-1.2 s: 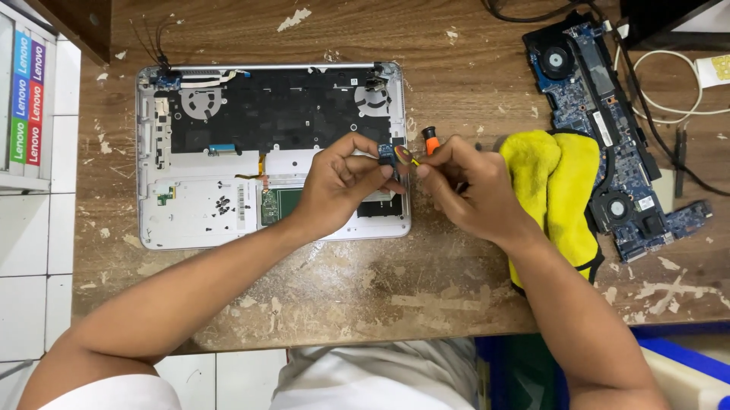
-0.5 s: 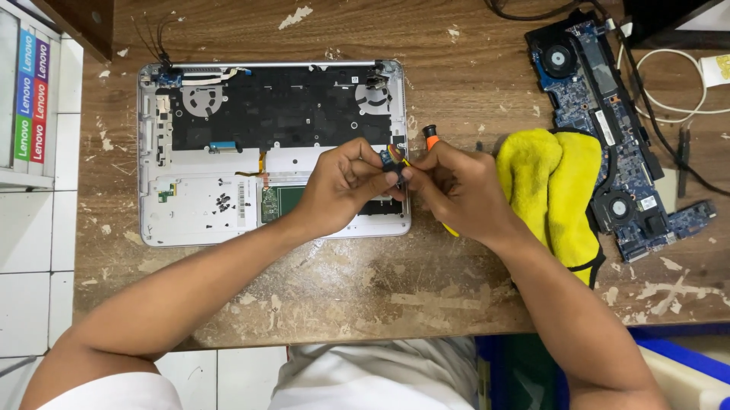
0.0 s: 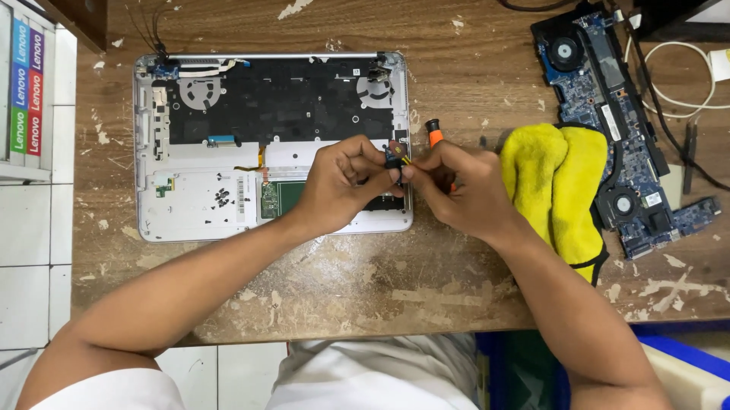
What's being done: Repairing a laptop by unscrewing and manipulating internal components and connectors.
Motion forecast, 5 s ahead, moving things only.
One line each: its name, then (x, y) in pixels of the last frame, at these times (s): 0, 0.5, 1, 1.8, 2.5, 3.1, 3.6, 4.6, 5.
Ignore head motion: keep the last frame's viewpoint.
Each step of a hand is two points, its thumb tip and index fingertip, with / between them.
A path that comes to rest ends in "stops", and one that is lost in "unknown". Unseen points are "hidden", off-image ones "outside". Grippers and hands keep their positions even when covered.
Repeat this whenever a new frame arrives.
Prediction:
small blue circuit board: (392, 158) (391, 156) (398, 164) (400, 167) (403, 168) (400, 160) (398, 156) (396, 151) (394, 149)
yellow and red toothbrush: (429, 180) (424, 190) (426, 194) (445, 181) (446, 177) (467, 173) (461, 170) (430, 193) (423, 193)
left hand: (399, 178)/(393, 170) (396, 175)/(394, 167) (398, 182)/(401, 173) (389, 174)/(403, 167) (393, 169)/(401, 170) (385, 161)/(396, 166) (382, 158)/(394, 159) (389, 161)/(398, 153) (389, 161)/(395, 156)
right hand: (407, 169)/(414, 172) (406, 171)/(414, 175) (400, 171)/(409, 169) (419, 170)/(422, 170) (419, 169)/(429, 171) (442, 144)/(456, 147) (440, 148)/(449, 148) (410, 168)/(419, 165) (406, 171)/(413, 167)

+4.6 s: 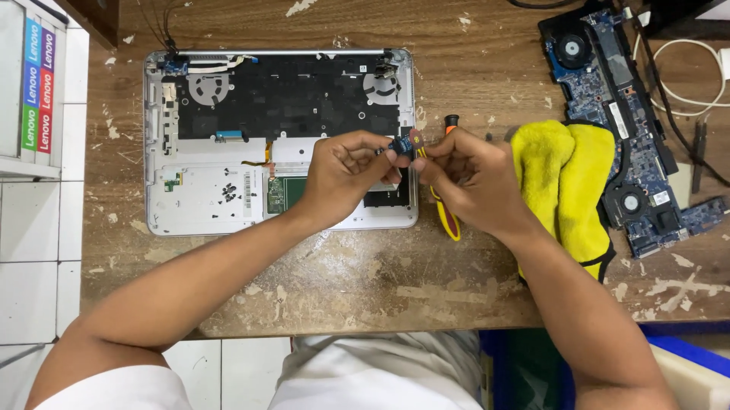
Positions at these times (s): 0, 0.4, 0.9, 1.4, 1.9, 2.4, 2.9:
left hand: (394, 156)/(403, 148) (394, 155)/(400, 151) (402, 167)/(405, 159) (398, 161)/(403, 154) (407, 168)/(411, 158) stops

